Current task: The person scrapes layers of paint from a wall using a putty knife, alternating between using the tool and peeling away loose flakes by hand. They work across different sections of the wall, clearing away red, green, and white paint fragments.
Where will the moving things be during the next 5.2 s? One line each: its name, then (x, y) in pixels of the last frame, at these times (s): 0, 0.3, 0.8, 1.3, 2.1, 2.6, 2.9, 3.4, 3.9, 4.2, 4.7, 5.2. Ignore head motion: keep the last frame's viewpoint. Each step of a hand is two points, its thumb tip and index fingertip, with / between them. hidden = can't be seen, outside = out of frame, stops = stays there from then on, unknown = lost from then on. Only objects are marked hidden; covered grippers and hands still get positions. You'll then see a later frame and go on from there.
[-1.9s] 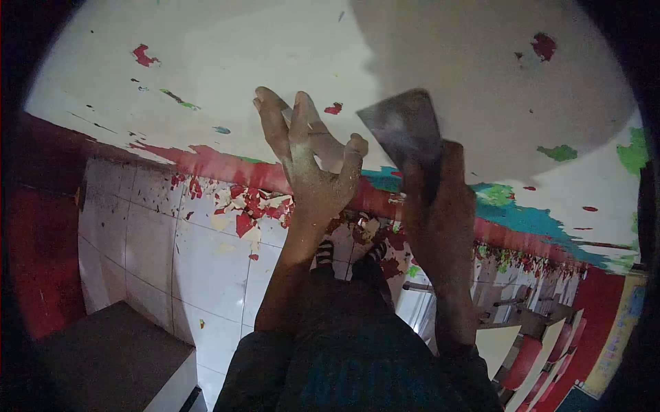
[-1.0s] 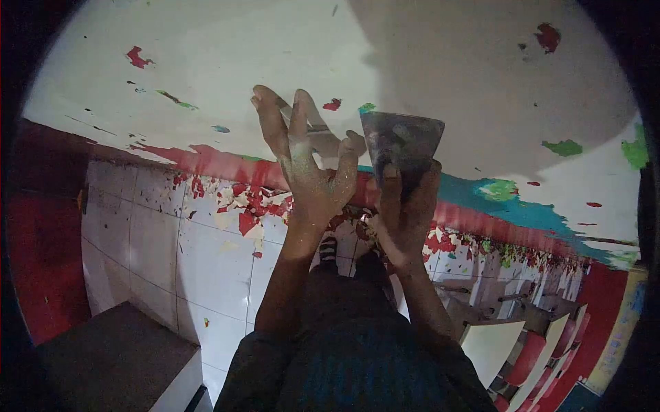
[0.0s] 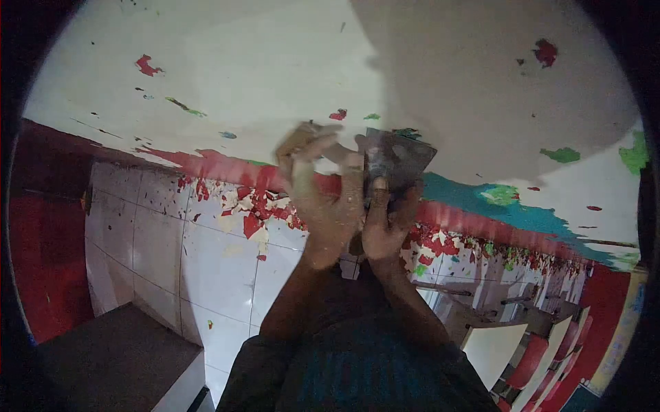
metal putty knife: (395, 161) (389, 157) (395, 160) (391, 162) (395, 156) (394, 152) (399, 161) (403, 158) (400, 157) (403, 152) (384, 153) (375, 156)
left hand: (351, 157)/(334, 134) (360, 143)/(357, 157) (371, 141)/(367, 158) (365, 140)/(373, 153) (367, 139)/(368, 151) (364, 131)/(371, 145) (369, 149)/(373, 163) (374, 143)/(380, 149) (368, 140)/(373, 151) (370, 134)/(377, 150) (353, 133)/(362, 150) (345, 140)/(350, 152)
right hand: (381, 181)/(404, 163) (369, 176)/(382, 160) (377, 175)/(393, 156) (376, 178)/(393, 162) (376, 175)/(390, 159) (374, 180)/(393, 163) (379, 182)/(399, 163) (387, 181)/(410, 165) (384, 177)/(403, 158) (386, 172)/(407, 151) (371, 173)/(390, 152) (359, 178)/(368, 163)

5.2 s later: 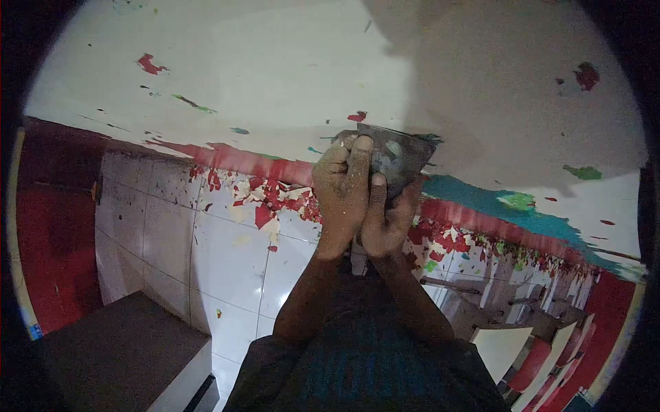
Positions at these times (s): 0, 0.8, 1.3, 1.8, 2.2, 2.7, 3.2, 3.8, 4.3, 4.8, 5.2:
metal putty knife: (394, 159) (417, 178) (380, 183) (367, 159) (366, 159) (367, 161) (371, 156) (372, 157) (371, 157) (374, 157) (379, 155)
left hand: (364, 142)/(368, 154) (344, 147)/(327, 126) (317, 175)/(322, 165) (344, 145)/(347, 137) (349, 140)/(350, 137) (349, 142)/(349, 140) (351, 137)/(350, 137) (354, 142)/(350, 142) (352, 142)/(351, 141) (357, 141)/(355, 143) (359, 139)/(355, 142)
right hand: (376, 181)/(385, 165) (411, 202)/(415, 179) (367, 199)/(380, 183) (357, 173)/(362, 166) (355, 172)/(359, 162) (354, 172)/(365, 160) (359, 168)/(369, 159) (359, 171)/(364, 160) (357, 172)/(367, 163) (359, 171)/(364, 164) (364, 168)/(368, 162)

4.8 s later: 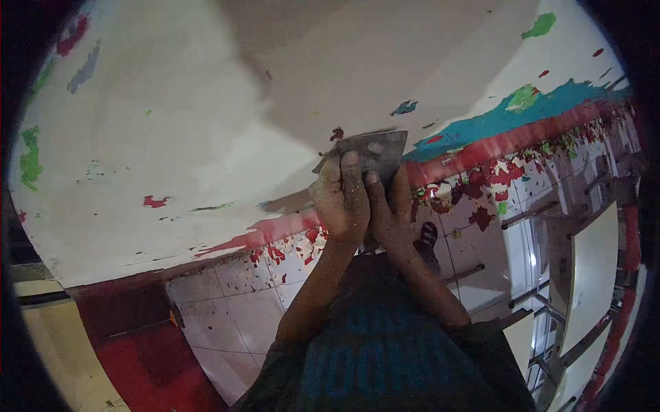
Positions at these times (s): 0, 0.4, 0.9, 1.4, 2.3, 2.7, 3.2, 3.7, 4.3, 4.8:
metal putty knife: (376, 156) (379, 152) (377, 151) (374, 153) (371, 151) (376, 153) (376, 149) (394, 155) (369, 153) (367, 152)
left hand: (352, 154)/(354, 155) (351, 152)/(352, 155) (347, 152)/(350, 156) (345, 155)/(347, 157) (346, 157)/(343, 159) (352, 151)/(352, 156) (348, 151)/(348, 153) (332, 153)/(329, 142) (329, 142)/(328, 144) (341, 168)/(334, 137)
right hand: (373, 175)/(374, 167) (374, 170)/(376, 163) (374, 172)/(374, 161) (371, 173)/(373, 163) (369, 172)/(372, 159) (375, 170)/(377, 160) (375, 169)/(375, 159) (391, 170)/(391, 156) (368, 170)/(371, 168) (367, 166)/(371, 163)

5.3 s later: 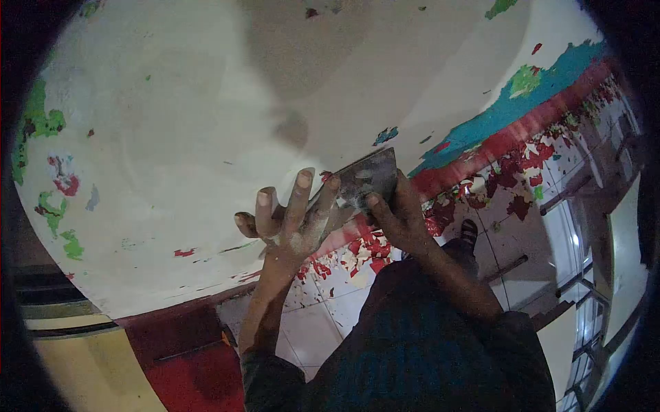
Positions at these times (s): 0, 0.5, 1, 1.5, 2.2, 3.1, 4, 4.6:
metal putty knife: (369, 180) (380, 195) (367, 178) (367, 179) (366, 182) (368, 187) (368, 184) (392, 186)
left hand: (340, 208)/(325, 187) (354, 219)/(345, 199) (325, 198)/(320, 188) (325, 195)/(322, 185) (325, 194)/(317, 184) (325, 197)/(320, 190) (337, 199)/(326, 185) (334, 209)/(335, 209)
right hand: (369, 194)/(371, 183) (375, 206)/(378, 192) (375, 196)/(379, 190) (371, 194)/(372, 182) (371, 199)/(377, 185) (369, 207)/(374, 190) (373, 204)/(376, 189) (397, 203)/(403, 187)

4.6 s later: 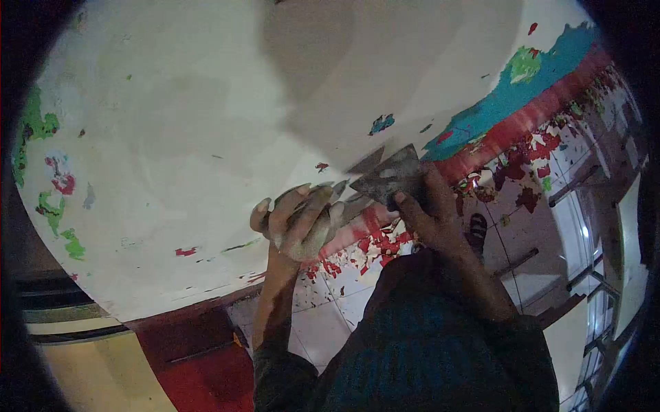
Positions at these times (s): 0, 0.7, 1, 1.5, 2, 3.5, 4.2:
metal putty knife: (393, 178) (369, 164) (373, 170) (463, 154) (475, 162) (417, 135) (419, 136)
left hand: (334, 203)/(335, 203) (332, 202)/(327, 205) (328, 198)/(327, 204) (383, 225)/(392, 195) (367, 172)/(360, 126) (354, 156)/(327, 131) (364, 155)/(348, 136)
right hand: (398, 195)/(404, 179) (376, 183)/(383, 170) (378, 190)/(381, 173) (460, 168)/(463, 155) (475, 178)/(475, 166) (431, 145)/(438, 125) (428, 145)/(434, 124)

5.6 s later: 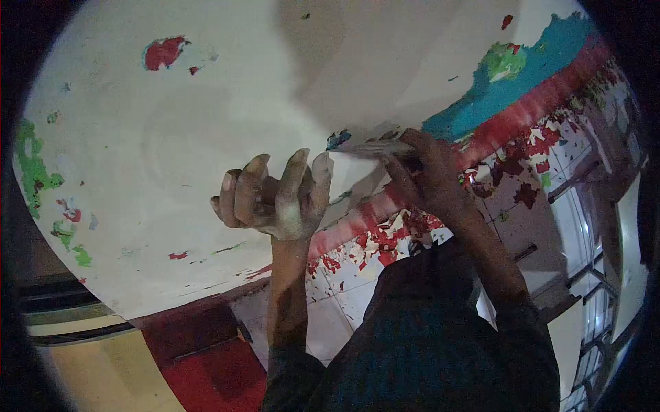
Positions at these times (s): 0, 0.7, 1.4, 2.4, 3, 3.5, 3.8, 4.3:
metal putty knife: (376, 149) (376, 154) (402, 163) (451, 161) (446, 162) (424, 173) (405, 141) (375, 135)
left hand: (322, 158)/(304, 156) (319, 167)/(294, 157) (327, 160)/(312, 156) (331, 152)/(327, 162) (353, 168)/(298, 165) (353, 181)/(350, 146) (358, 193)/(360, 165) (346, 158)/(291, 145)
right hand: (382, 163)/(390, 142) (377, 165)/(381, 146) (399, 179)/(411, 157) (452, 172)/(452, 148) (449, 172)/(449, 151) (427, 183)/(432, 161) (416, 158)/(426, 132) (415, 126)/(390, 114)

